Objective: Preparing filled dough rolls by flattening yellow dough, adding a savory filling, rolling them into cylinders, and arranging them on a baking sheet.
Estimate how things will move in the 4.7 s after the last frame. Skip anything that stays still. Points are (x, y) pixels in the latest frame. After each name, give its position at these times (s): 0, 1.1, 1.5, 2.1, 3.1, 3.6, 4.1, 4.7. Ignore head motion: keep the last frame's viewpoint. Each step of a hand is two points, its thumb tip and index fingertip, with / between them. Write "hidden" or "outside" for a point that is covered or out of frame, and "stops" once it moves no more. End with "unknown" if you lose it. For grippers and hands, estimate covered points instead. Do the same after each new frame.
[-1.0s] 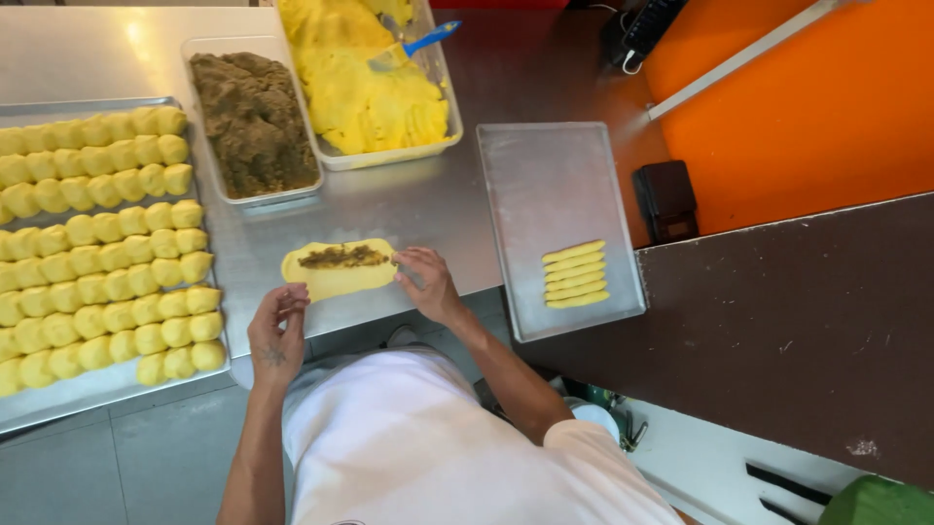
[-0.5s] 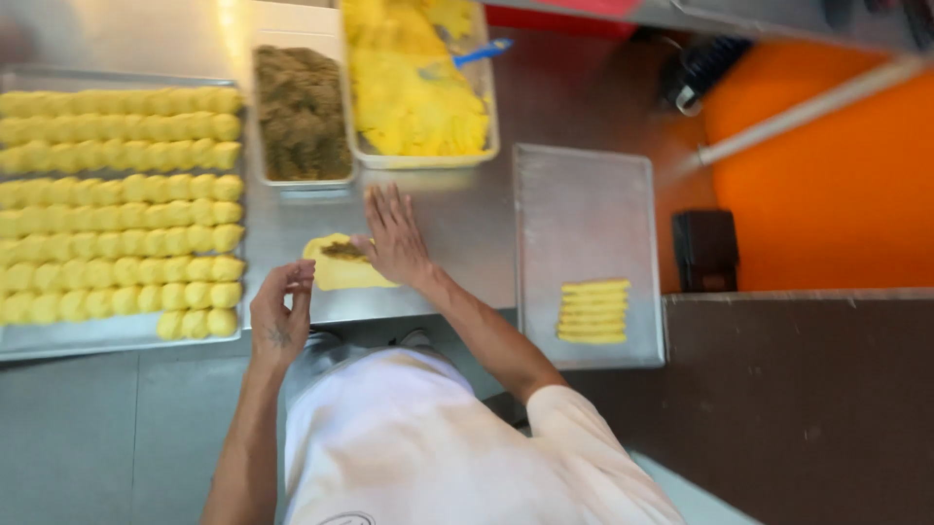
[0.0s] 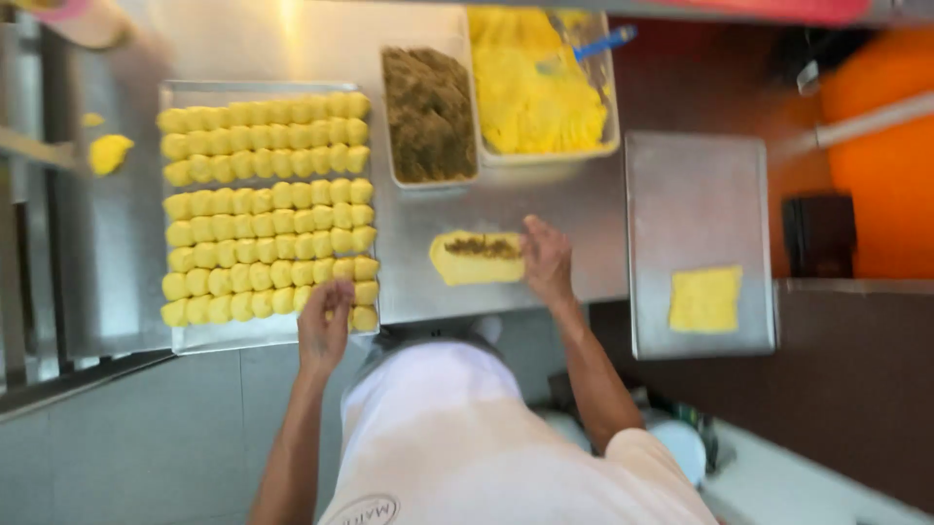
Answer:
filled yellow dough piece: (480, 257) (480, 257) (477, 260) (484, 261) (499, 265) (508, 272) (523, 271) (518, 289)
left hand: (349, 296)/(349, 290) (469, 334)/(468, 319) (448, 304)/(452, 292) (409, 261)/(416, 246) (503, 301)/(475, 277) (489, 296)/(461, 272) (522, 310)/(489, 283) (509, 318)/(496, 292)
right hand: (511, 248)/(520, 224) (528, 277)/(518, 251) (476, 292)/(493, 261) (421, 293)/(445, 266) (552, 294)/(548, 261) (521, 239)/(524, 203) (572, 269)/(563, 255) (526, 292)/(505, 276)

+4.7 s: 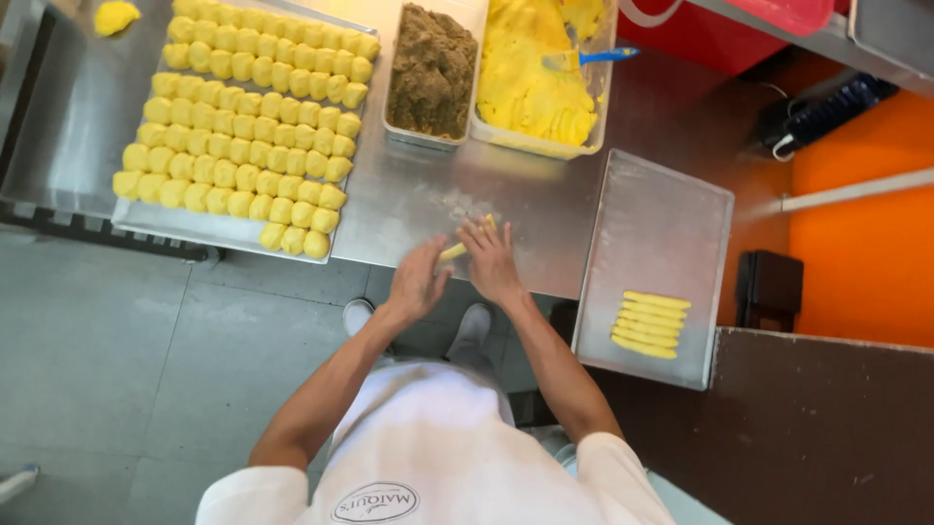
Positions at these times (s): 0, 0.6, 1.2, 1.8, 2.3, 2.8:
filled yellow dough piece: (466, 244) (496, 268) (681, 282) (682, 289) (671, 269) hidden
left hand: (452, 277)/(446, 247) (465, 291)/(459, 265) (624, 279)/(627, 269) (630, 291)/(629, 286) (464, 261)/(475, 251) (290, 235)/(268, 240)
right hand: (476, 258)/(459, 236) (510, 257)/(492, 244) (675, 283)/(673, 269) (685, 292)/(682, 279) (553, 152)/(557, 130) (552, 139)/(557, 137)

